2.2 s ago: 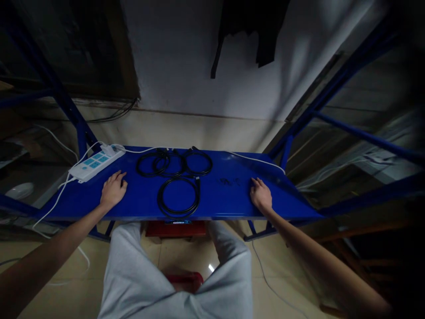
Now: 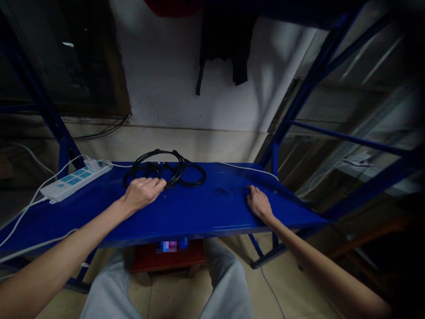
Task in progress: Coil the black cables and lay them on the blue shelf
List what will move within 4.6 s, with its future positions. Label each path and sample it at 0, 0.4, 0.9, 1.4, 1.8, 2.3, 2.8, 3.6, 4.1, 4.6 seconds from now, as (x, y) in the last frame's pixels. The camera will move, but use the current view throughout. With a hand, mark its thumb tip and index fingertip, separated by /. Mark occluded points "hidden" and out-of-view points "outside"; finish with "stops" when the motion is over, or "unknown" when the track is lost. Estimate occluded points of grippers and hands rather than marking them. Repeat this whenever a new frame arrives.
coiled black cable: (158, 170) (167, 188) (168, 193) (169, 191) (168, 190) (166, 193) (166, 196) (161, 199) stops
black twist tie: (244, 191) (238, 191) (232, 191) (233, 187) (190, 183) (166, 202) (166, 210) (160, 220) (169, 213) (170, 212)
left hand: (161, 186)/(161, 188) (173, 201)/(172, 201) (179, 208)/(170, 208) (180, 210)/(172, 206) (178, 208)/(172, 207) (176, 209)/(169, 211) (176, 210)/(169, 211) (164, 217)/(165, 214) (178, 213)/(173, 213) (175, 211)/(173, 213)
right hand: (249, 195)/(247, 189) (248, 194)/(244, 187) (234, 188)/(235, 189) (237, 182)/(238, 184) (198, 178)/(197, 179) (180, 197)/(178, 200) (187, 202)/(180, 206) (173, 215)/(170, 213) (172, 211)/(175, 210) (174, 210)/(176, 200)

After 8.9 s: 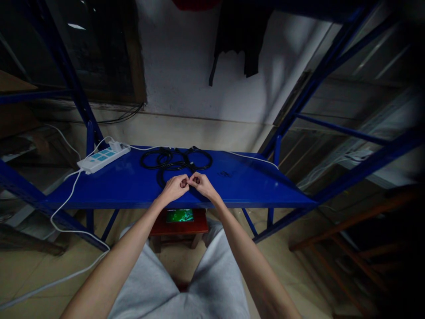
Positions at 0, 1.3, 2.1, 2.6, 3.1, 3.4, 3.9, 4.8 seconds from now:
left hand: (187, 186)/(188, 186) (187, 182)/(185, 183) (193, 180)/(193, 180) (194, 180)/(194, 184) (193, 181)/(195, 182) (195, 180)/(195, 181) (194, 180)/(195, 180) (191, 180)/(192, 180)
right hand: (187, 182)/(190, 183) (191, 181)/(192, 182) (193, 177)/(195, 178) (194, 177)/(196, 178) (191, 178)/(194, 177) (192, 177)/(195, 178) (194, 177)/(196, 179) (195, 178)/(196, 181)

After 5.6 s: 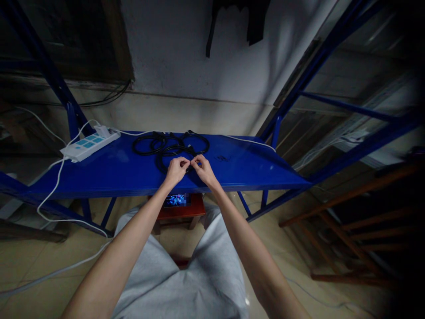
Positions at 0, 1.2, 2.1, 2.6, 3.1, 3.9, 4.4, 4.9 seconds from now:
left hand: (188, 163)/(191, 165) (189, 164)/(192, 166) (190, 162)/(189, 163) (191, 164)/(194, 161) (190, 167)/(193, 153) (189, 164)/(186, 147) stops

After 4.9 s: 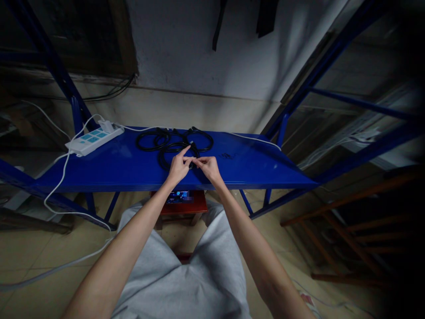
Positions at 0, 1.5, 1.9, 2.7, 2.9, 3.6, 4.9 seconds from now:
coiled black cable: (177, 158) (176, 157) (176, 157) (176, 157) (176, 158) (179, 156) (185, 164)
left hand: (192, 159)/(191, 145) (193, 159)/(196, 158) (194, 160)/(194, 159) (191, 161)/(192, 161) (190, 161)/(191, 161) (179, 167)/(177, 163) (194, 179)/(196, 165)
right hand: (193, 159)/(193, 165) (191, 160)/(192, 162) (193, 159)/(193, 161) (194, 157)/(195, 161) (195, 158)/(196, 161) (208, 152)/(207, 154) (245, 153)/(241, 148)

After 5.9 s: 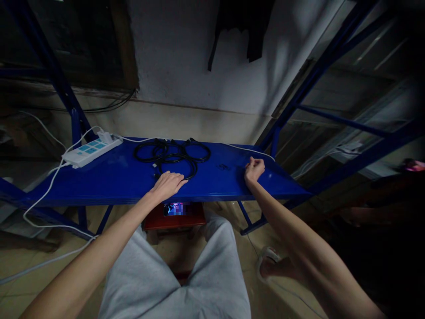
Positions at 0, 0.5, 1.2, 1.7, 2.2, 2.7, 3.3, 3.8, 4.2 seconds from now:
black twist tie: (250, 160) (186, 176) (184, 177) (183, 177) (186, 176) (186, 177) (185, 177) (186, 177) hidden
right hand: (251, 155)/(247, 160) (187, 177)/(188, 178) (183, 180)/(184, 176) (182, 176)/(183, 178) (185, 175)/(186, 176) (188, 176)/(186, 178) (187, 177)/(186, 179) (189, 176)/(186, 176) (172, 218)/(168, 212)

